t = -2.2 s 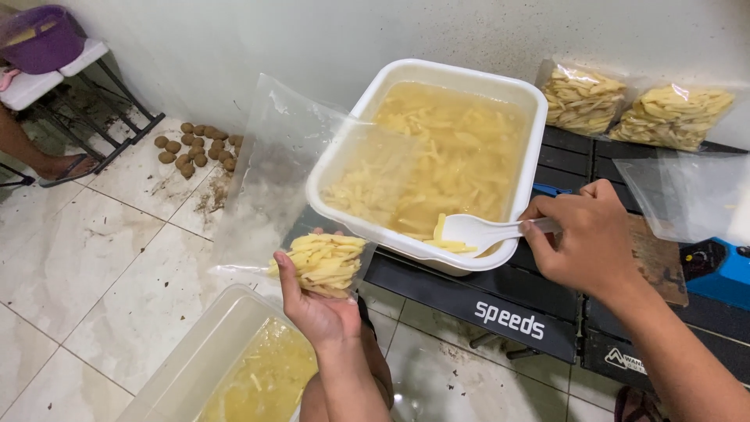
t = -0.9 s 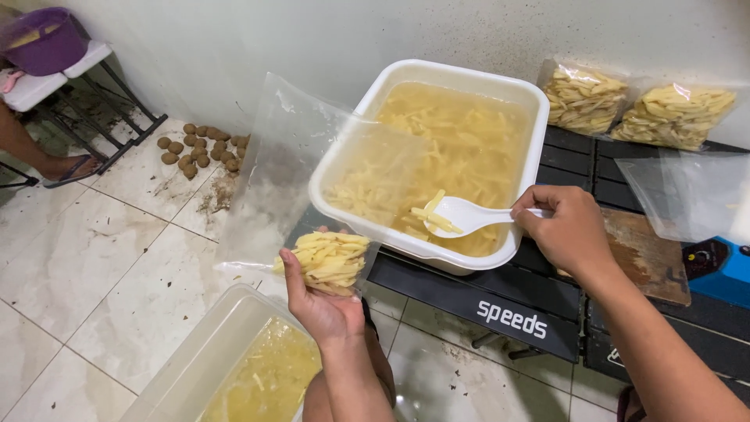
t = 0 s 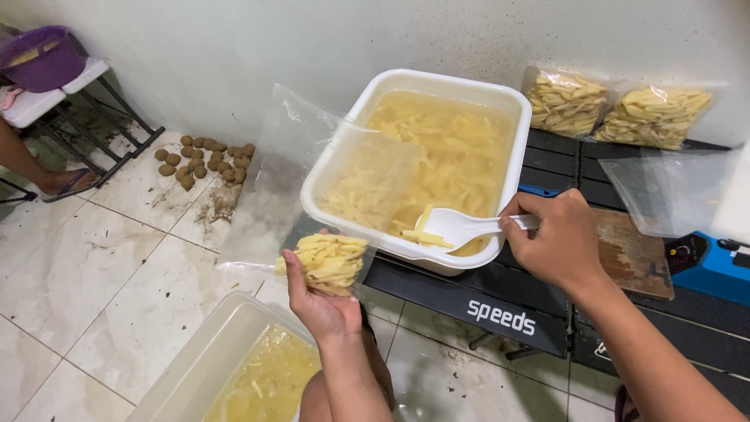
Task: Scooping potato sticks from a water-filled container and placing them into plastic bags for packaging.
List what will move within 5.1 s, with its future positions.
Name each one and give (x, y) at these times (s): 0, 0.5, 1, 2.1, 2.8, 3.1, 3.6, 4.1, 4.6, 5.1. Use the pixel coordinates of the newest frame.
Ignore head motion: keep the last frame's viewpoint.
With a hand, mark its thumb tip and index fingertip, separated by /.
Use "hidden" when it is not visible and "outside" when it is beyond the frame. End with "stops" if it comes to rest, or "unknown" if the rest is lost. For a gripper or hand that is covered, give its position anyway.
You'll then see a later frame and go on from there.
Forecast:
white plastic spoon: (475, 227) (486, 215) (514, 199) (465, 213) (442, 210) (446, 204) (477, 197) (472, 224) stops
clear plastic bag partly filled with potato sticks: (319, 199) (327, 196) (339, 209) (327, 197) (328, 200) (313, 203) (316, 201) (316, 203) (317, 201) (322, 200)
left hand: (282, 255)/(311, 238) (291, 253)/(314, 234) (304, 263)/(328, 242) (292, 256)/(313, 240) (293, 254)/(316, 238) (282, 259)/(308, 243) (282, 259)/(309, 242) (282, 258)/(311, 241) (282, 259)/(311, 241) (287, 257)/(316, 239)
right hand: (511, 222)/(510, 228) (526, 216)/(520, 220) (553, 187)/(551, 195) (496, 196)/(499, 208) (464, 197)/(465, 207) (473, 193)/(472, 203) (505, 183)/(506, 190) (500, 210)/(502, 211) (504, 201)/(506, 212) (505, 208)/(510, 217)

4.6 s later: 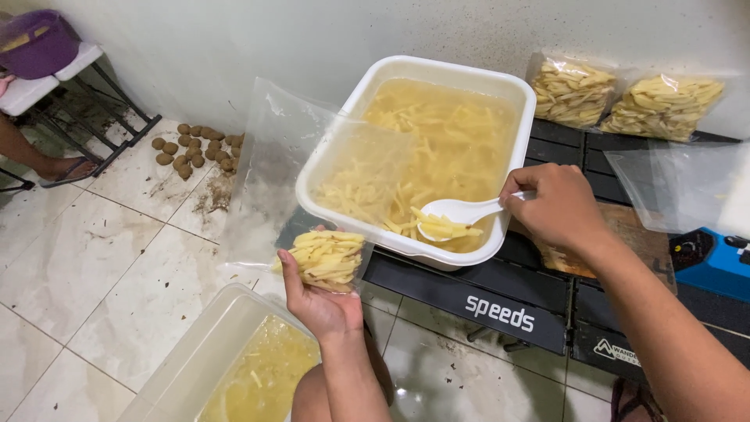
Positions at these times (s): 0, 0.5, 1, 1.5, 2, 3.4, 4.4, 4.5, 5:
white plastic spoon: (475, 211) (475, 216) (477, 221) (515, 190) (727, 212) (724, 307) (730, 294) (743, 294) outside
clear plastic bag partly filled with potato sticks: (313, 195) (318, 194) (323, 194) (341, 220) (484, 261) (649, 277) (634, 265) (635, 266) (626, 263)
left hand: (277, 255)/(307, 236) (282, 253)/(312, 233) (286, 253)/(313, 233) (293, 274)/(317, 256) (402, 282)/(427, 274) (582, 305)/(568, 281) (580, 292)/(564, 273) (581, 294)/(566, 272) (583, 299)/(554, 268)
right hand: (505, 196)/(508, 208) (506, 203)/(511, 212) (513, 211)/(513, 220) (565, 178)/(552, 192) outside outside outside outside outside

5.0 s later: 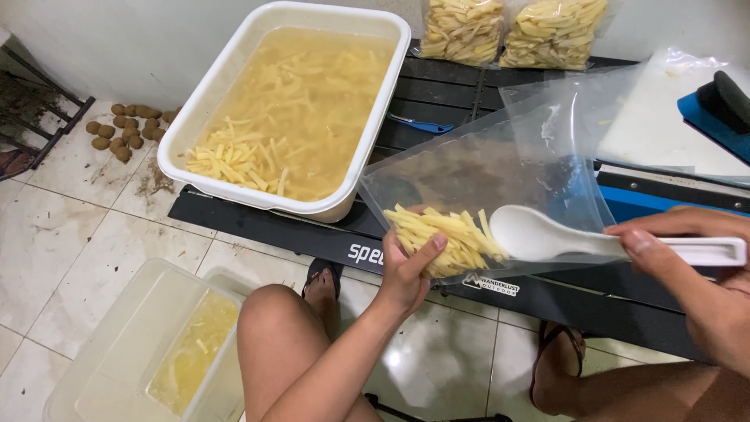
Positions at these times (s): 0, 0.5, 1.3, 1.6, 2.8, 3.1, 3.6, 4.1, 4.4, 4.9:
white plastic spoon: (586, 243) (588, 239) (566, 246) (595, 245) (564, 231) (560, 240) (551, 238) (572, 249) (556, 252) (597, 245)
clear plastic bag partly filled with potato sticks: (486, 199) (489, 203) (491, 208) (496, 213) (512, 232) (515, 233) (517, 237) (523, 241) (522, 243) (493, 206)
left hand: (442, 238)/(428, 212) (440, 237)/(432, 219) (443, 239)/(438, 221) (443, 237)/(445, 222) (438, 246)/(455, 222) (424, 238)/(448, 218) (423, 235)/(450, 219) (428, 234)/(459, 224) (439, 251)/(462, 226) (446, 263)/(443, 215)
right hand: (627, 230)/(610, 235) (638, 228)/(615, 225) (606, 228)/(592, 236) (662, 246)/(633, 234) (616, 219)/(604, 219) (606, 245)/(587, 236) (591, 241)/(574, 231) (618, 264)/(600, 248) (599, 268)/(576, 249) (637, 242)/(620, 236)

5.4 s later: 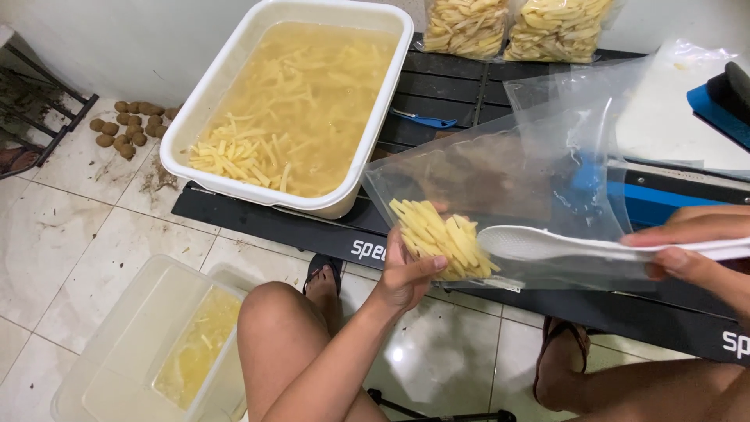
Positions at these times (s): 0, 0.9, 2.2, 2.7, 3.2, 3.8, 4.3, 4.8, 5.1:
white plastic spoon: (598, 247) (585, 268) (586, 267) (602, 265) (619, 270) (608, 263) (607, 256) (595, 256) (589, 254)
clear plastic bag partly filled with potato sticks: (498, 205) (515, 222) (516, 222) (540, 221) (557, 228) (544, 220) (530, 215) (526, 214) (523, 217)
left hand: (444, 261)/(442, 209) (448, 270)/(454, 219) (463, 269)/(457, 221) (454, 273)/(471, 217) (470, 276)/(491, 219) (466, 269)/(483, 215) (463, 267)/(466, 216) (461, 267)/(463, 216) (458, 271)/(462, 217)
right hand: (652, 253)/(623, 244) (633, 285)/(600, 264) (627, 281)/(601, 263) (656, 273)/(628, 262) (676, 269)/(671, 290) (676, 274)/(643, 260) (673, 282)/(642, 262) (655, 283)/(621, 258) (643, 275)/(614, 257)

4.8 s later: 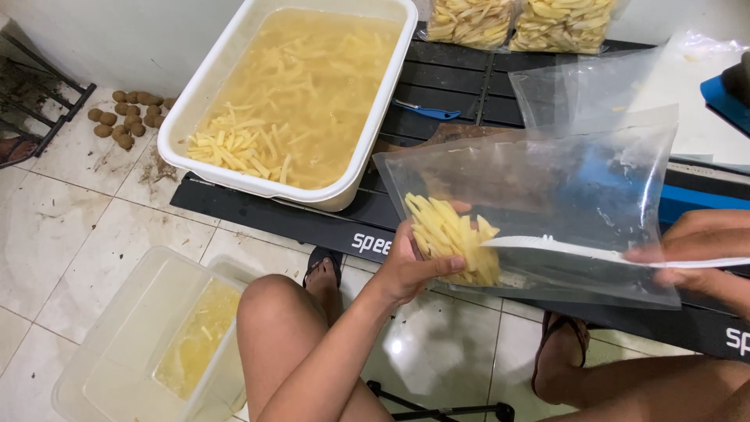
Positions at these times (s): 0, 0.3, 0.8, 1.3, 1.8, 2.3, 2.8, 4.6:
white plastic spoon: (598, 253) (591, 251) (590, 242) (595, 235) (589, 253) (591, 257) (582, 259) (582, 142)
clear plastic bag partly filled with potato sticks: (530, 211) (526, 213) (513, 203) (517, 205) (510, 202) (506, 203) (502, 210) (225, 124)
left hand: (462, 264)/(465, 212) (459, 268)/(464, 214) (458, 260)/(456, 208) (459, 261)/(459, 208) (452, 259)/(452, 208) (448, 258)/(451, 208) (450, 261)/(447, 210) (234, 190)/(190, 149)
right hand: (659, 281)/(625, 256) (645, 273)/(616, 254) (635, 232)/(614, 235) (654, 225)/(631, 231) (652, 249)/(627, 242) (653, 289)/(623, 260) (640, 281)/(606, 258) (648, 177)/(624, 159)

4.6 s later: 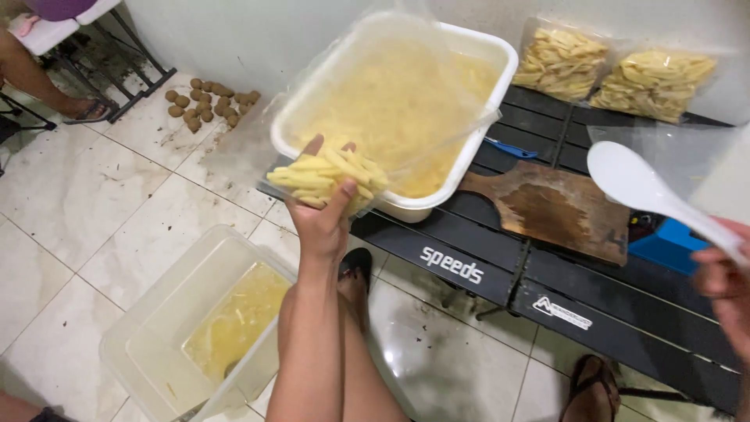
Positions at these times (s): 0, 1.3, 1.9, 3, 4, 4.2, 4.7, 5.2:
white plastic spoon: (662, 199) (452, 101) (429, 141) (437, 160) (427, 166) (428, 161) (440, 144) (444, 147)
clear plastic bag partly filled with potato sticks: (357, 123) (292, 103) (294, 96) (307, 105) stops
left hand: (354, 182)/(317, 139) (281, 158)/(265, 130) (283, 158)/(265, 128) (291, 160)/(281, 139) stops
right hand: (732, 243)/(704, 222) (481, 110)/(484, 109) (457, 137)/(464, 140) (455, 149)/(463, 151) (442, 154)/(449, 158) (446, 149)/(452, 158) (464, 134)/(469, 143) (468, 136)/(478, 134)

